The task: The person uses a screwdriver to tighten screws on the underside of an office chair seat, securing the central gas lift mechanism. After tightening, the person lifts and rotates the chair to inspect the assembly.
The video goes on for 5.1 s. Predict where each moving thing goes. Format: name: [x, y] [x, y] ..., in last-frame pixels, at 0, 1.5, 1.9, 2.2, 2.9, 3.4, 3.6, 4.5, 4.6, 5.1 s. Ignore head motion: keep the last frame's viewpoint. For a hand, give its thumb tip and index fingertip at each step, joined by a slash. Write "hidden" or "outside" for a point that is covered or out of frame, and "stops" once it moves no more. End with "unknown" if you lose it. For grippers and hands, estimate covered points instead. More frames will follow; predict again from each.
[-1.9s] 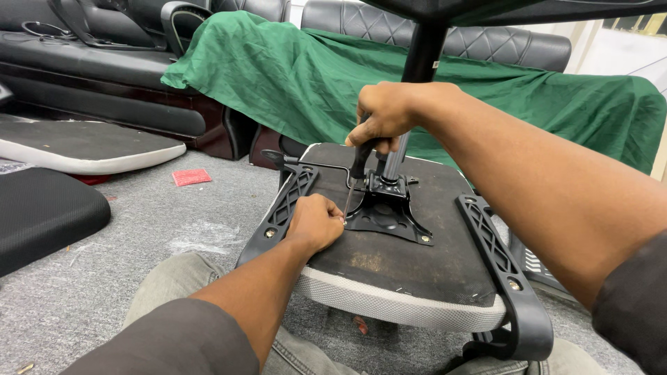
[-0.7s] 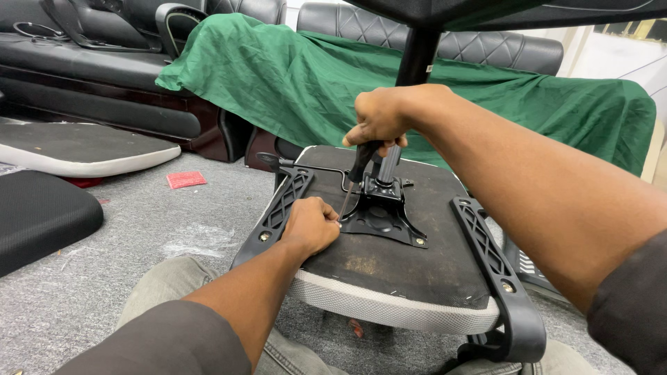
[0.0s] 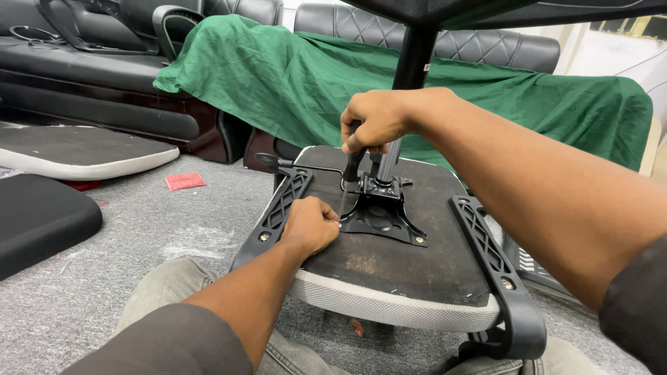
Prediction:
black-handled screwdriver: [351, 170] [337, 164] [336, 166] [342, 167] [355, 169] [346, 169] [346, 168] [340, 168] [341, 167] [350, 171]
right hand: [350, 151]/[355, 149] [315, 132]/[310, 126] [313, 124]/[309, 126] [343, 132]/[327, 123] [359, 123]/[355, 120] [352, 155]/[348, 145] [351, 154]/[347, 145] [344, 152]/[342, 147] [343, 153]/[344, 147] [341, 153]/[368, 152]

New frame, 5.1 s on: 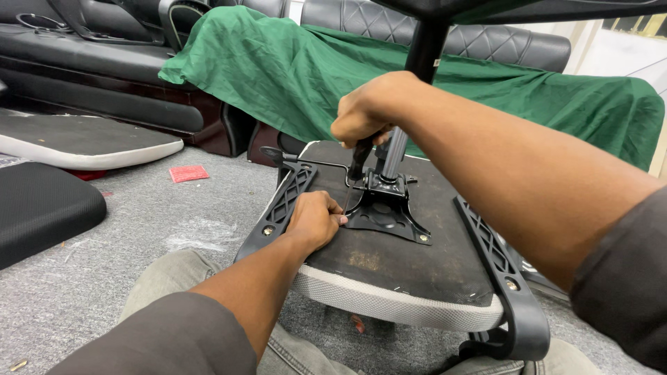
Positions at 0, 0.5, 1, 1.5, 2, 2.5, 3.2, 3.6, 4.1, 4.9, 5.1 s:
black-handled screwdriver: [357, 167] [350, 166] [353, 166] [358, 161] [346, 161] [348, 166] [345, 161] [347, 172] [351, 163] [377, 162] [417, 184]
left hand: [345, 218]/[339, 213] [345, 218]/[339, 213] [345, 219]/[341, 214] [344, 217]/[338, 212] [341, 217]/[338, 214] [344, 209]/[340, 203] [345, 209]/[341, 207] [345, 209]/[341, 205] [345, 209]/[342, 207] [343, 206]/[341, 198] [325, 185]/[321, 172]
right hand: [349, 148]/[376, 147] [346, 155]/[357, 144] [357, 152]/[359, 142] [345, 79]/[359, 112] [322, 83]/[339, 116] [346, 79]/[346, 117] [318, 85]/[339, 115] [346, 80]/[350, 122] [331, 104]/[355, 120] [373, 125]/[377, 113] [446, 140]/[451, 143]

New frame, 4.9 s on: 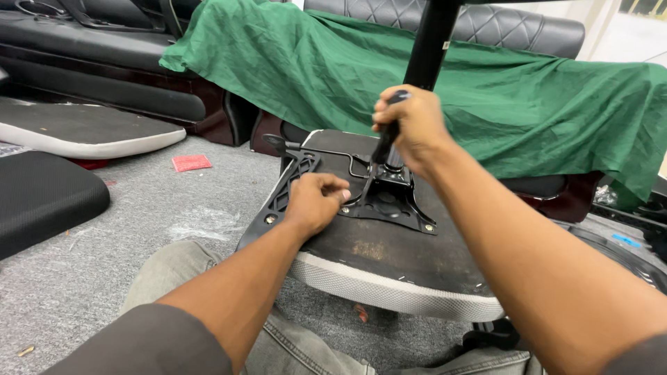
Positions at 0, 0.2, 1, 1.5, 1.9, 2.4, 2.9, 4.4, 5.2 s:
black-handled screwdriver: [381, 148] [423, 171] [473, 229] [459, 242] [467, 225] [494, 197] [481, 205] [461, 215] [490, 188]
office chair with gas lift and armrests: [388, 208] [388, 208] [390, 210] [389, 208] [389, 208] [397, 203] [403, 205] [401, 203] [386, 198]
left hand: [346, 193]/[344, 186] [328, 172]/[323, 159] [313, 198]/[303, 212] [310, 193]/[306, 208] [311, 199]/[310, 214] [345, 211]/[326, 224] [327, 200]/[277, 219] [295, 173]/[285, 179] [355, 215]/[316, 230]
right hand: [377, 109]/[381, 96] [453, 125]/[459, 128] [480, 251]/[516, 229] [453, 262]/[472, 260] [463, 248]/[476, 244] [492, 217]/[504, 213] [479, 220]/[495, 220] [437, 248]/[452, 247] [484, 226]/[493, 215]

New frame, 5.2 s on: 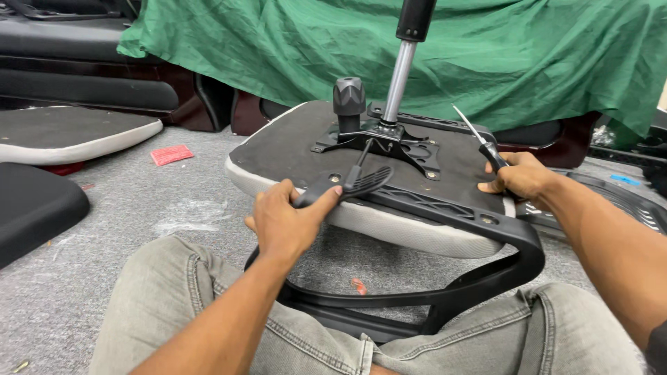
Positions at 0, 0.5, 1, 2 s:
black-handled screwdriver: [485, 146] [472, 162] [449, 184] [497, 165]
office chair with gas lift and armrests: [370, 172] [366, 169] [371, 170] [383, 165]
left hand: [339, 193]/[300, 215] [305, 184]/[266, 193] [259, 138]/[244, 160] [295, 170]/[286, 190]
right hand: [481, 188]/[489, 174] [476, 191]/[483, 190] [444, 215]/[466, 217] [489, 202]/[508, 184]

